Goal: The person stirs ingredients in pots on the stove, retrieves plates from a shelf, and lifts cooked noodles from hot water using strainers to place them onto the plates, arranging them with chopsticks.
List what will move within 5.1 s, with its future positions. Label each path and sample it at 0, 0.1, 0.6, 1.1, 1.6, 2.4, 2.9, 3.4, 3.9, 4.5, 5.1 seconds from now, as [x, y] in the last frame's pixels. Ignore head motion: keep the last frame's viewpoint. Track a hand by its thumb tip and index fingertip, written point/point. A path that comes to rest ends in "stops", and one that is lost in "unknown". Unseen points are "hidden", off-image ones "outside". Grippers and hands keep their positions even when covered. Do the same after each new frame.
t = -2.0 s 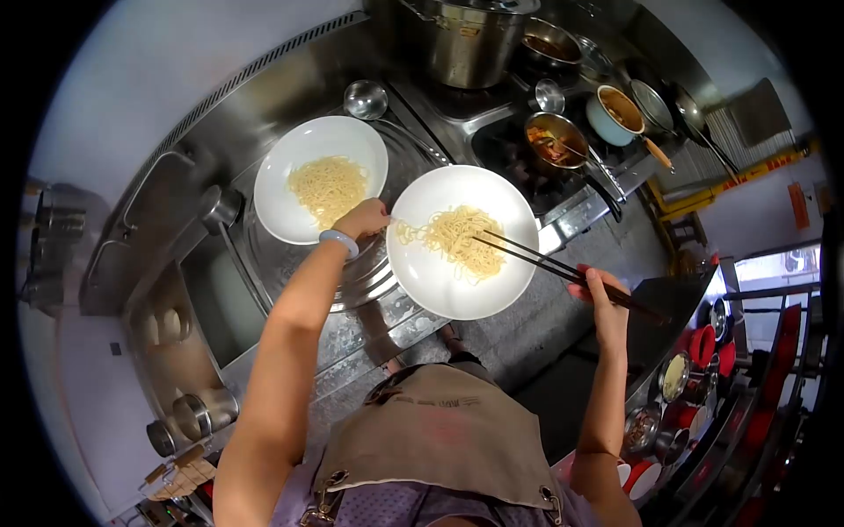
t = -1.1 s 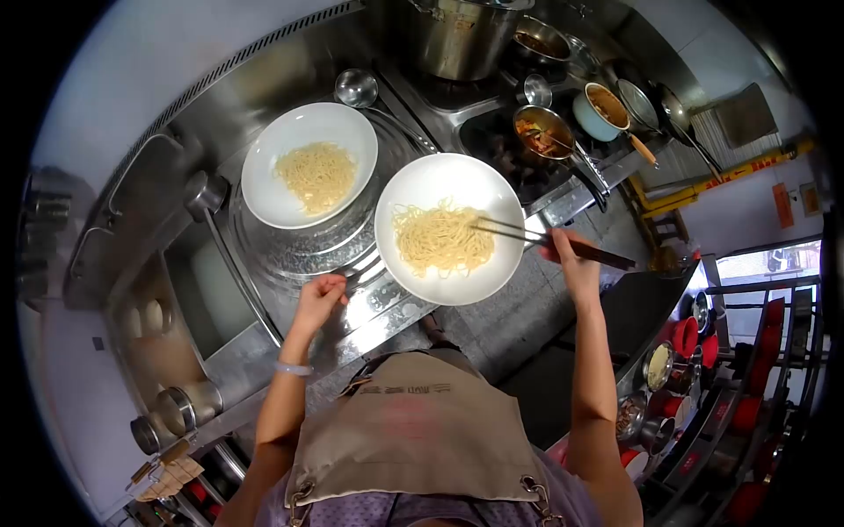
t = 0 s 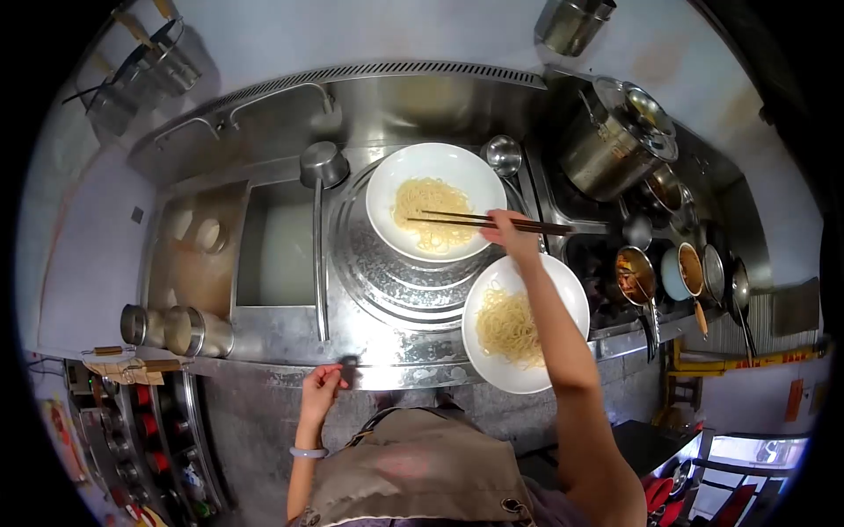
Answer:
long dark wooden chopsticks: [493, 221] [513, 215] [518, 196] [592, 232] [607, 359] [603, 367] [645, 360] [663, 338] [610, 377] [614, 376] [588, 367]
bunch of cooked yellow noodles: [509, 327] [509, 327] [509, 327] [509, 327] [509, 327] [528, 324] [576, 306] [582, 280] [524, 331] [524, 331] [515, 323]
left hand: [337, 368]/[341, 365] [334, 369]/[339, 365] [336, 369]/[341, 366] [353, 368]/[358, 364] [386, 363]/[391, 360] [388, 357]/[392, 356] unknown
right hand: [501, 206]/[494, 208] [517, 202]/[511, 205] [525, 184]/[520, 187] [602, 220]/[592, 219] [627, 357]/[620, 354] [631, 388]/[624, 385] [669, 394]/[662, 385] [688, 372]/[681, 363] [630, 372]/[621, 371] [616, 365]/[610, 361] [602, 363]/[595, 362]

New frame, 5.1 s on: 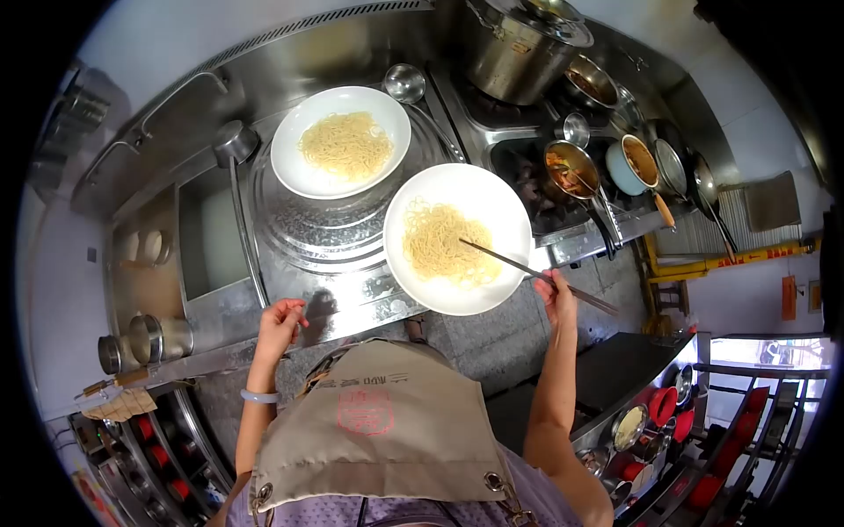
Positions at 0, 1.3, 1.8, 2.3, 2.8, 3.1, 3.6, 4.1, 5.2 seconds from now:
long dark wooden chopsticks: [541, 275] [590, 155] [468, 71] [478, 126] [281, 266] [254, 341] [216, 434] [193, 476] [155, 463]
metal noodle strainer with wooden handle: [160, 339] [160, 339] [160, 339] [160, 339] [160, 339] [160, 339] [160, 330] [165, 312] [161, 281]
bunch of cooked yellow noodles: [448, 244] [481, 102] [369, 67] [345, 145] stops
right hand: [555, 268]/[547, 268] [634, 179]/[618, 169] [517, 72]/[499, 74] [467, 101]/[459, 107] [290, 266]/[285, 263] [230, 320]/[217, 322] [146, 364]/[148, 372] [167, 345]/[165, 346] [158, 302]/[159, 300]

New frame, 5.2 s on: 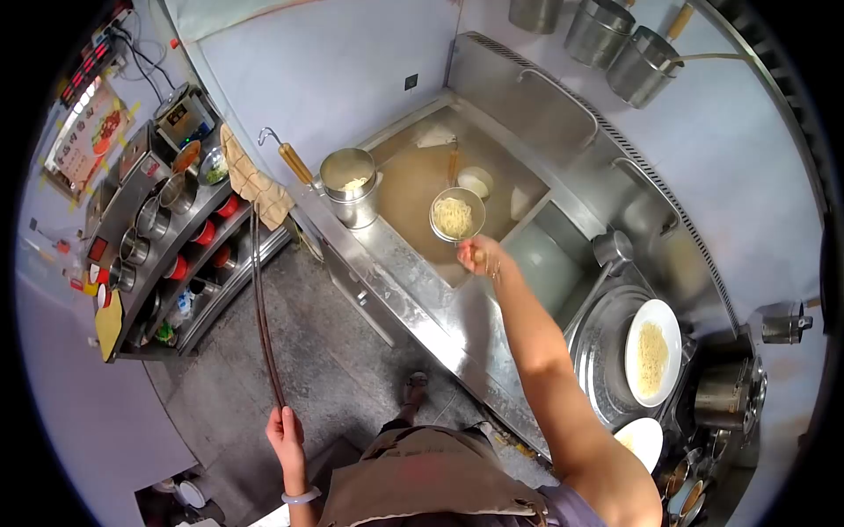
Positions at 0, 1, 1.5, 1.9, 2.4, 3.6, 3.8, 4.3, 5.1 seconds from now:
long dark wooden chopsticks: [261, 323] [264, 290] [276, 284] [293, 286] [327, 303] [582, 307] [587, 301] [564, 323] outside
metal noodle strainer with wooden handle: [456, 215] [470, 193] [474, 198] [464, 205] [516, 231] [722, 319] [729, 331] [707, 335] outside
left hand: [286, 401]/[292, 419] [286, 380]/[293, 399] [296, 375]/[302, 394] [316, 385]/[320, 405] [361, 407]/[365, 426] [549, 407]/[538, 422] [552, 404]/[540, 419] [529, 428]/[520, 442] outside
right hand: [460, 241]/[466, 244] [474, 233]/[475, 237] [479, 243]/[478, 245] [470, 251]/[470, 260] [502, 268]/[504, 278] [696, 369]/[710, 365] [696, 374]/[708, 373] [687, 358]/[688, 358] [359, 487]/[363, 502]

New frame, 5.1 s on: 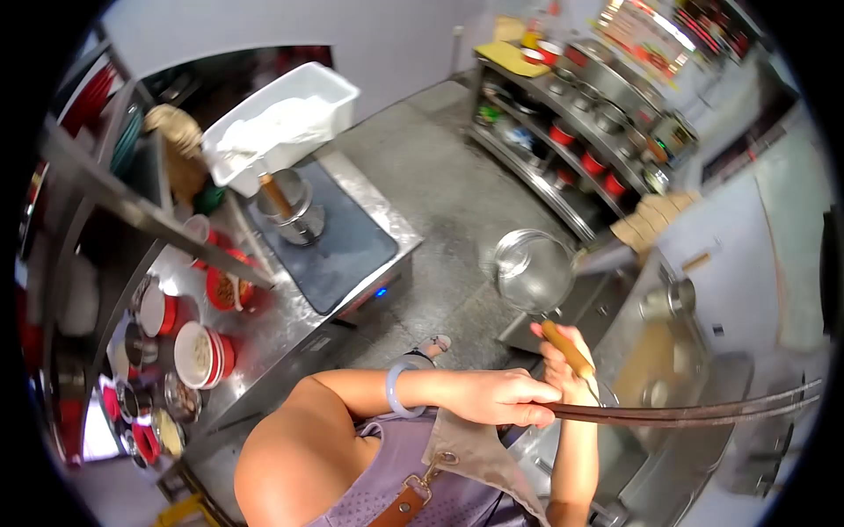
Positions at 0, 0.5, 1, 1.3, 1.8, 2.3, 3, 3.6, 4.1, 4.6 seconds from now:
long dark wooden chopsticks: [659, 415] [539, 168] [584, 118] [624, 136] [663, 171] [691, 191] [673, 180] [671, 200] [661, 232] [668, 222]
metal noodle strainer with wooden handle: [534, 270] [349, 164] [504, 179] hidden hidden hidden hidden hidden hidden hidden
metal noodle strainer with wooden handle: [669, 299] [669, 299] [669, 299] [669, 299] [677, 325] [639, 358] [681, 385] [676, 394] [663, 418] [663, 392]
left hand: [552, 421]/[541, 418] [476, 254]/[473, 269] [541, 203]/[531, 223] [595, 206]/[589, 222] [632, 219]/[624, 233] [661, 235]/[650, 248] [635, 207]/[628, 218] [629, 219]/[624, 228] [628, 229]/[620, 238] [629, 238]/[622, 249]
right hand: [567, 328]/[540, 330] [381, 189]/[375, 219] [515, 184]/[484, 198] [705, 273]/[696, 239] [678, 331]/[673, 332] [650, 372]/[648, 375] [682, 388]/[679, 391] [668, 393]/[664, 385] [664, 401]/[662, 395] [656, 397]/[654, 396]

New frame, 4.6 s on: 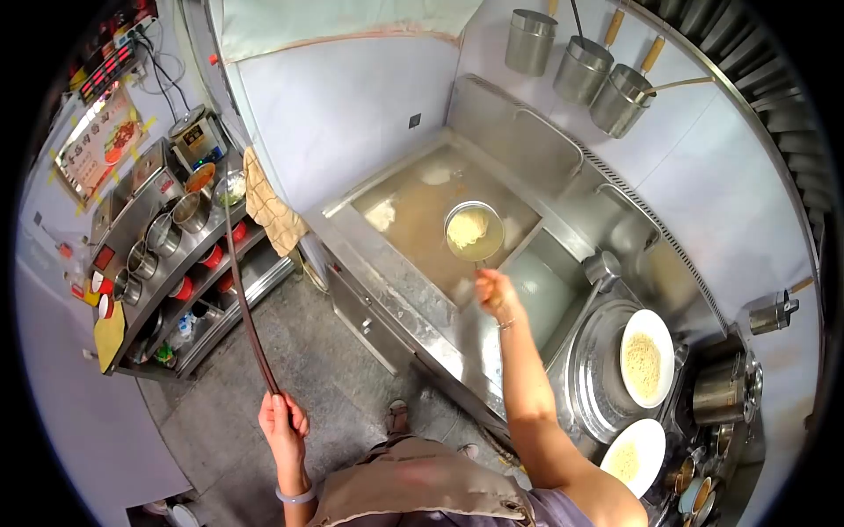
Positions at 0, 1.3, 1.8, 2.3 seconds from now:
long dark wooden chopsticks: [245, 303] [281, 267] [515, 271] [653, 332]
metal noodle strainer with wooden handle: [473, 231] [484, 233] [669, 363] [678, 430]
left hand: [274, 393]/[289, 401] [296, 369]/[308, 380] [464, 383]/[467, 396] [602, 417]/[593, 428]
right hand: [480, 264]/[479, 269] [490, 260]/[482, 263] [655, 418]/[646, 411] [653, 471]/[663, 467]

